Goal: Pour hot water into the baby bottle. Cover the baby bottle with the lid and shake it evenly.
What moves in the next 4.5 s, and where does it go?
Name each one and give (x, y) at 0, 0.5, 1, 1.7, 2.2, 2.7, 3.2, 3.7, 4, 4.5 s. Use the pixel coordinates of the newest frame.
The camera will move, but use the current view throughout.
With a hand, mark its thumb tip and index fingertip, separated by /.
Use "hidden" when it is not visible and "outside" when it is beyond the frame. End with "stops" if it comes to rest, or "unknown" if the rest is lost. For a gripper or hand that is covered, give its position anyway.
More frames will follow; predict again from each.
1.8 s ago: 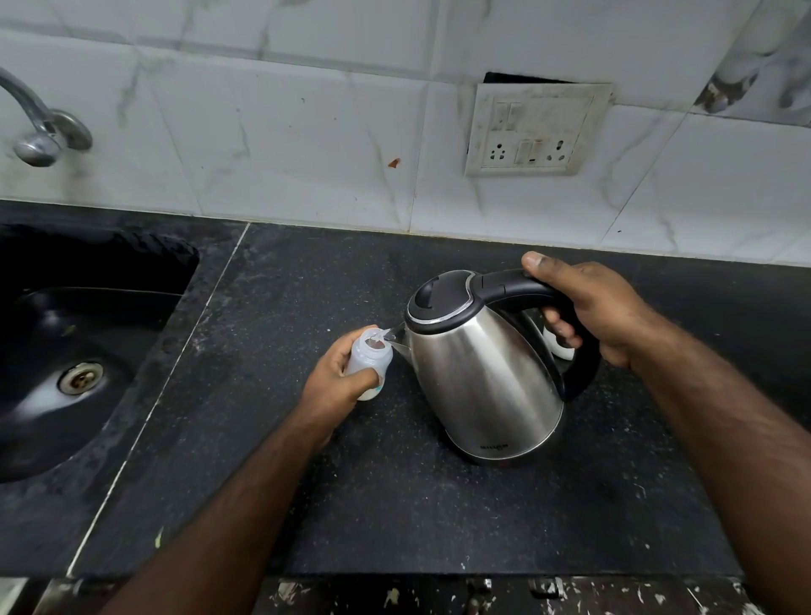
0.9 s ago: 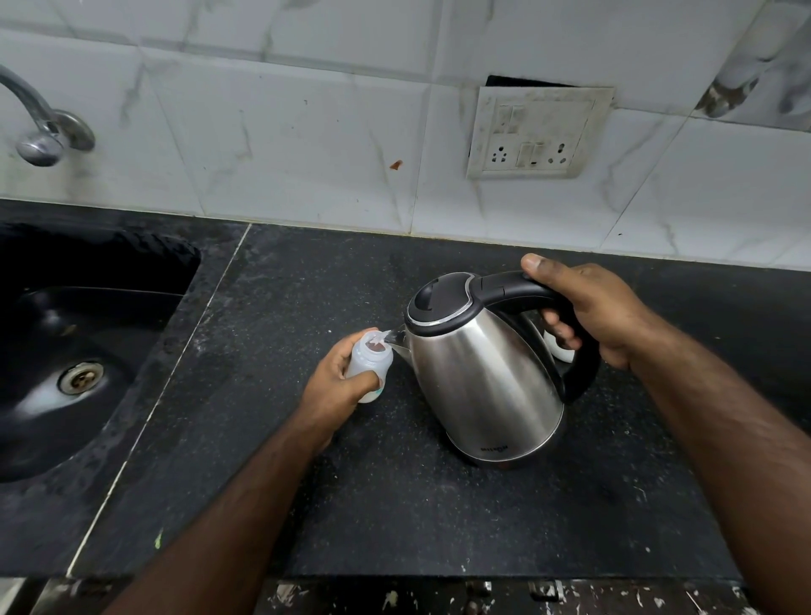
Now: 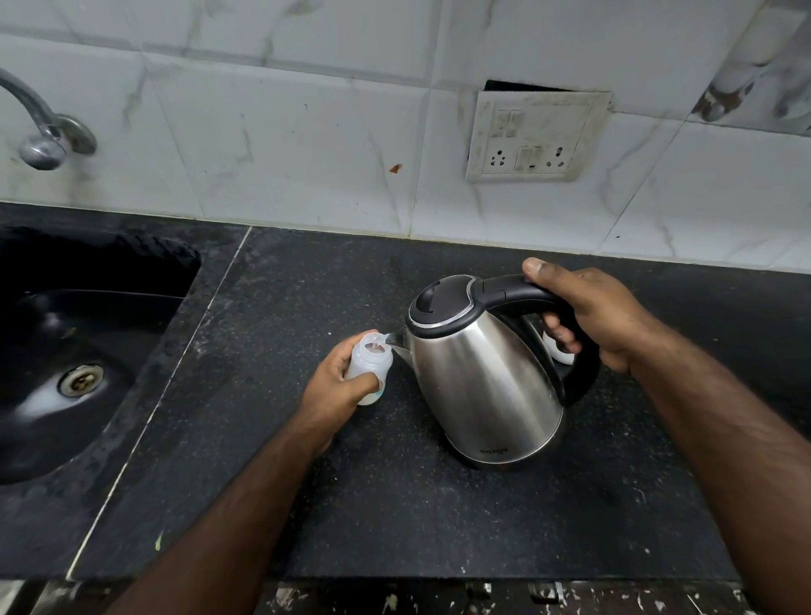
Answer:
steel electric kettle: (487, 379) (489, 382) (503, 385) (421, 317) (417, 249) (426, 225) (432, 228) stops
translucent baby bottle: (369, 370) (372, 369) (396, 366) (350, 364) (376, 348) (394, 340) (439, 369) (510, 392) (509, 395) (508, 399)
blue bottle ring with nipple: hidden hidden hidden hidden (514, 340) (514, 340) (514, 340) (519, 355) (555, 326) (557, 306)
clear plastic bottle cap: hidden hidden hidden hidden (530, 344) (530, 344) (530, 344) (541, 346) (547, 347) (527, 331)
left hand: (377, 388)/(379, 340) (379, 388)/(383, 337) (400, 384)/(405, 336) (357, 383)/(357, 340) (383, 366)/(382, 325) (406, 357)/(403, 319) (443, 391)/(443, 347) (514, 413)/(511, 370) (497, 416)/(488, 357) (536, 350)/(516, 310)
right hand: (527, 261)/(546, 318) (537, 264)/(549, 320) (594, 294)/(570, 325) (509, 263)/(491, 304) (476, 212)/(455, 259) (458, 197)/(444, 240) (493, 285)/(501, 275) (510, 371)/(507, 334) (537, 342)/(548, 309) (535, 322)/(537, 298)

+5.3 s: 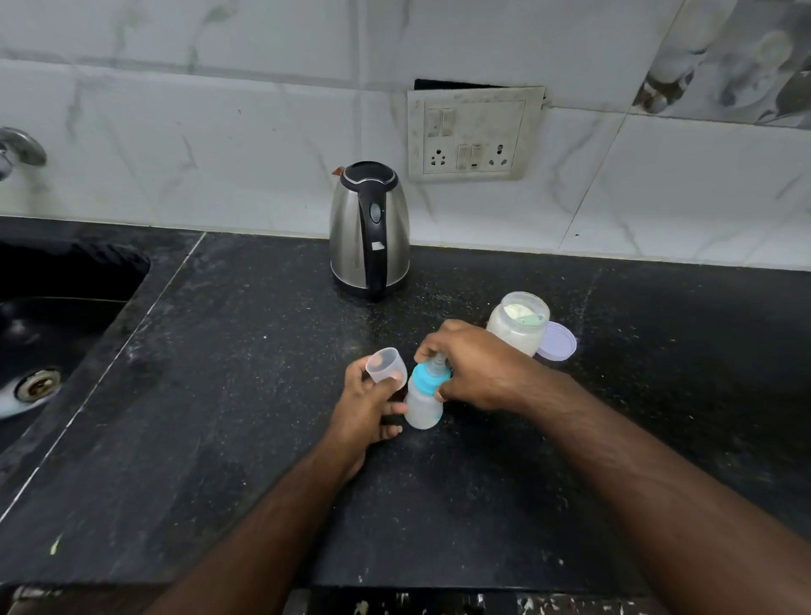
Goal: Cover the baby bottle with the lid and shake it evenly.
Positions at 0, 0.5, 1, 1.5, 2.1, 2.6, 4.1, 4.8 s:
blue bottle ring with nipple: (431, 375) (430, 375) (433, 373) (433, 375) (433, 374) (429, 375) (418, 376) (413, 380)
clear plastic bottle cap: (387, 369) (402, 348) (402, 349) (402, 350) (400, 352) (400, 350) (451, 322) (414, 367)
left hand: (398, 372)/(387, 359) (401, 344)/(400, 340) (400, 345)/(401, 344) (403, 343)/(405, 344) (402, 348)/(403, 348) (401, 348)/(399, 351) (423, 389)/(403, 326) (432, 411)/(417, 373)
right hand: (435, 394)/(415, 355) (425, 395)/(422, 363) (418, 393)/(425, 336) (426, 392)/(416, 334) (418, 385)/(425, 336) (422, 386)/(430, 331) (438, 320)/(443, 298) (429, 391)/(394, 362)

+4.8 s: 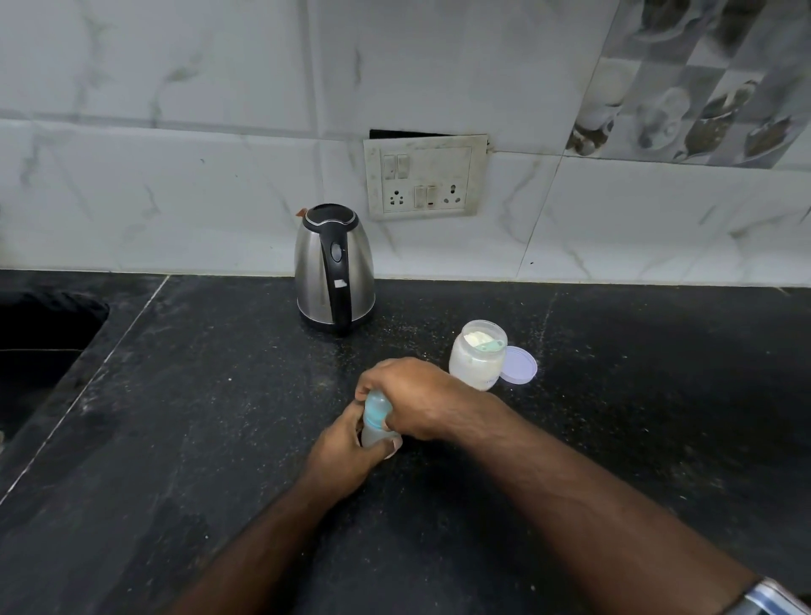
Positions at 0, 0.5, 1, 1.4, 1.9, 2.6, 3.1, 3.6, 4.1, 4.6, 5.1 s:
translucent baby bottle: (379, 435) (378, 438) (380, 436) (391, 427) (402, 392) (408, 383) (394, 365) (391, 370) (398, 368) (389, 358) (394, 347)
blue bottle ring with nipple: (376, 413) (374, 417) (377, 414) (392, 381) (404, 339) (411, 319) (392, 307) (386, 313) (394, 307) (385, 302) (398, 295)
clear plastic bottle cap: (378, 401) (374, 407) (380, 399) (393, 366) (405, 315) (413, 291) (393, 277) (387, 285) (395, 275) (387, 273) (400, 269)
left hand: (399, 443)/(383, 406) (399, 442)/(383, 413) (398, 443)/(384, 412) (408, 423)/(398, 393) (427, 380)/(418, 361) (419, 360)/(441, 353) (421, 350)/(415, 331) (418, 352)/(411, 327) (426, 350)/(425, 324) (417, 338)/(404, 317) (421, 338)/(405, 304)
right hand: (393, 424)/(358, 397) (393, 424)/(356, 409) (392, 421)/(358, 399) (360, 397)/(359, 355) (378, 277)/(378, 288) (398, 314)/(356, 284) (366, 289)/(358, 274) (388, 317)/(371, 279) (394, 318)/(368, 282) (382, 279)/(367, 245) (386, 323)/(404, 236)

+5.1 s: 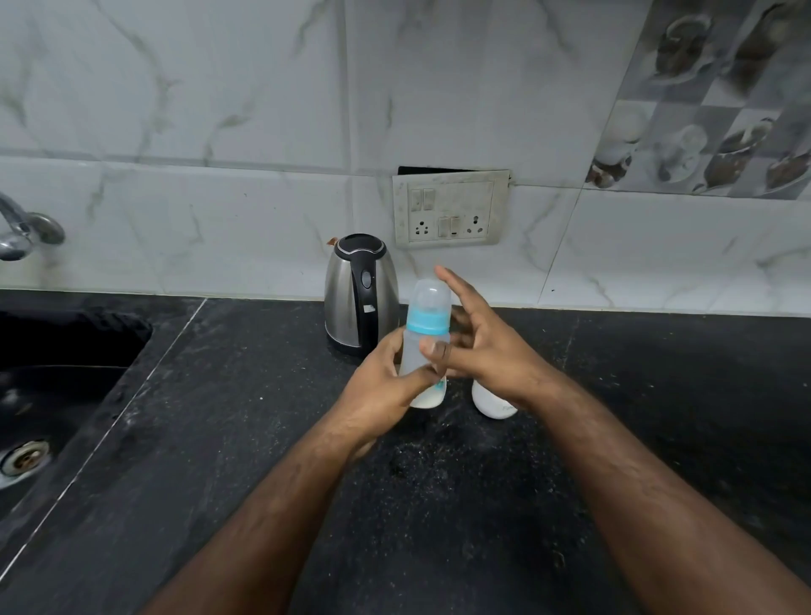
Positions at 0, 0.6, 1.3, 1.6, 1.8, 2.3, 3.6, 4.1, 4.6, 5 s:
translucent baby bottle: (424, 370) (462, 329) (438, 336) (450, 305) (436, 334) (437, 332) (441, 331) (438, 316) (469, 271) (443, 322)
blue bottle ring with nipple: (428, 321) (472, 274) (445, 280) (470, 246) (442, 278) (449, 276) (446, 276) (434, 257) (494, 214) (448, 270)
clear plastic bottle cap: (431, 297) (478, 248) (449, 251) (481, 216) (445, 247) (454, 245) (449, 248) (434, 233) (509, 186) (450, 242)
left hand: (450, 362)/(434, 330) (421, 339)/(428, 327) (385, 326)/(425, 338) (383, 326)/(423, 336) (385, 327)/(423, 339) (398, 342)/(414, 343) (464, 374)/(441, 357) (439, 348)/(447, 356) (398, 341)/(417, 340) (408, 345)/(420, 338)
right hand: (418, 347)/(435, 266) (437, 294)/(491, 212) (410, 300)/(462, 206) (421, 280)/(483, 194) (404, 305)/(450, 209) (404, 309)/(458, 219) (402, 302)/(457, 212) (404, 305)/(445, 201) (439, 261)/(510, 172) (412, 303)/(461, 204)

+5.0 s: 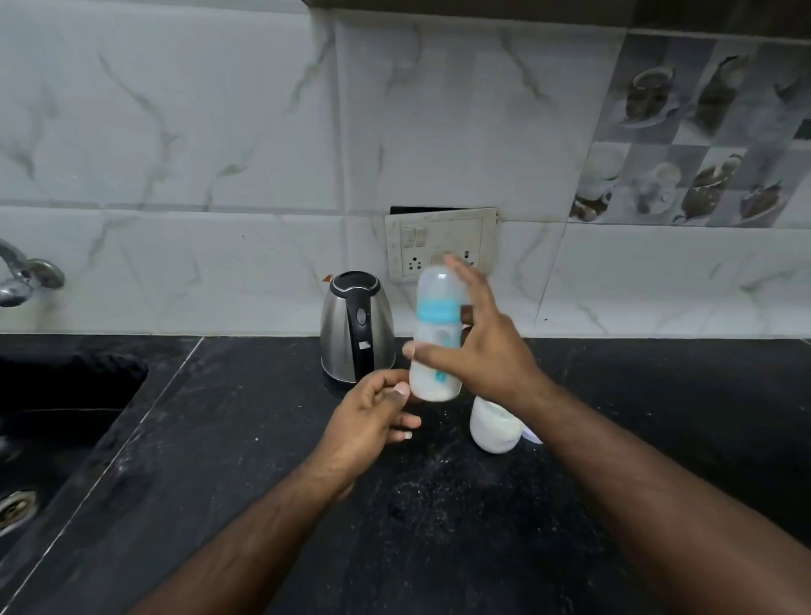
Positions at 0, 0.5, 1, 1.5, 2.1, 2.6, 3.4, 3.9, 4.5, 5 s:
translucent baby bottle: (436, 361) (437, 354) (433, 364) (436, 353) (454, 325) (449, 344) (432, 390) (433, 395) (447, 358) (413, 387)
blue bottle ring with nipple: (438, 311) (444, 303) (440, 313) (447, 303) (482, 276) (472, 296) (433, 345) (430, 349) (465, 311) (412, 336)
clear plastic bottle cap: (440, 284) (445, 276) (444, 285) (454, 276) (499, 251) (484, 270) (434, 318) (429, 321) (474, 286) (412, 312)
left hand: (402, 383)/(414, 375) (398, 392)/(408, 376) (395, 396)/(404, 382) (393, 393)/(402, 379) (394, 392)/(402, 379) (394, 394)/(401, 383) (394, 395)/(405, 384) (393, 392)/(405, 383) (395, 392)/(405, 384) (386, 399)/(404, 398)
right hand: (405, 344)/(449, 248) (411, 333)/(464, 238) (405, 348)/(458, 251) (411, 336)/(466, 245) (429, 320)/(495, 239) (422, 337)/(474, 271) (407, 370)/(438, 306) (404, 375)/(433, 316) (418, 350)/(452, 316) (395, 380)/(430, 300)

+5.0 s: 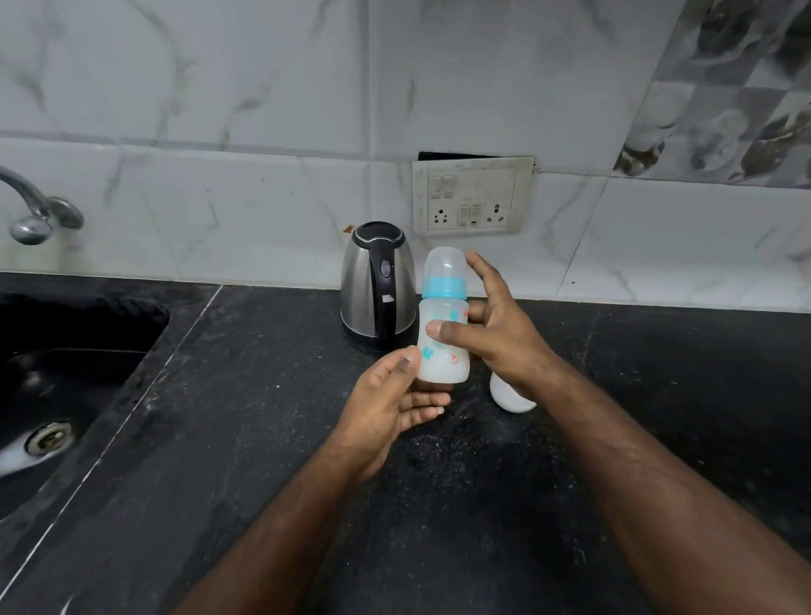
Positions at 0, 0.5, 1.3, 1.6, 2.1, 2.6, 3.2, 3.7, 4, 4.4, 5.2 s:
translucent baby bottle: (444, 341) (417, 346) (434, 338) (432, 348) (443, 354) (446, 357) (470, 283) (469, 280) (445, 336) (470, 294) (460, 290)
blue bottle ring with nipple: (445, 288) (420, 292) (440, 285) (438, 300) (444, 306) (447, 308) (500, 228) (505, 228) (452, 282) (501, 243) (491, 236)
clear plastic bottle cap: (446, 262) (422, 266) (442, 256) (441, 270) (444, 275) (450, 278) (516, 199) (527, 200) (457, 254) (517, 215) (508, 208)
left hand: (416, 352)/(431, 353) (389, 341)/(415, 353) (384, 327)/(407, 327) (389, 329)/(412, 328) (399, 334)/(420, 332) (406, 338)/(427, 334) (401, 338)/(419, 331) stops
right hand: (426, 332)/(464, 251) (386, 348)/(435, 231) (408, 321)/(455, 211) (405, 336)/(451, 219) (415, 342)/(456, 227) (419, 347)/(460, 237) (447, 281)/(507, 202) (446, 282)/(500, 213) (424, 315)/(467, 235) (447, 293)/(497, 228) (435, 294)/(479, 221)

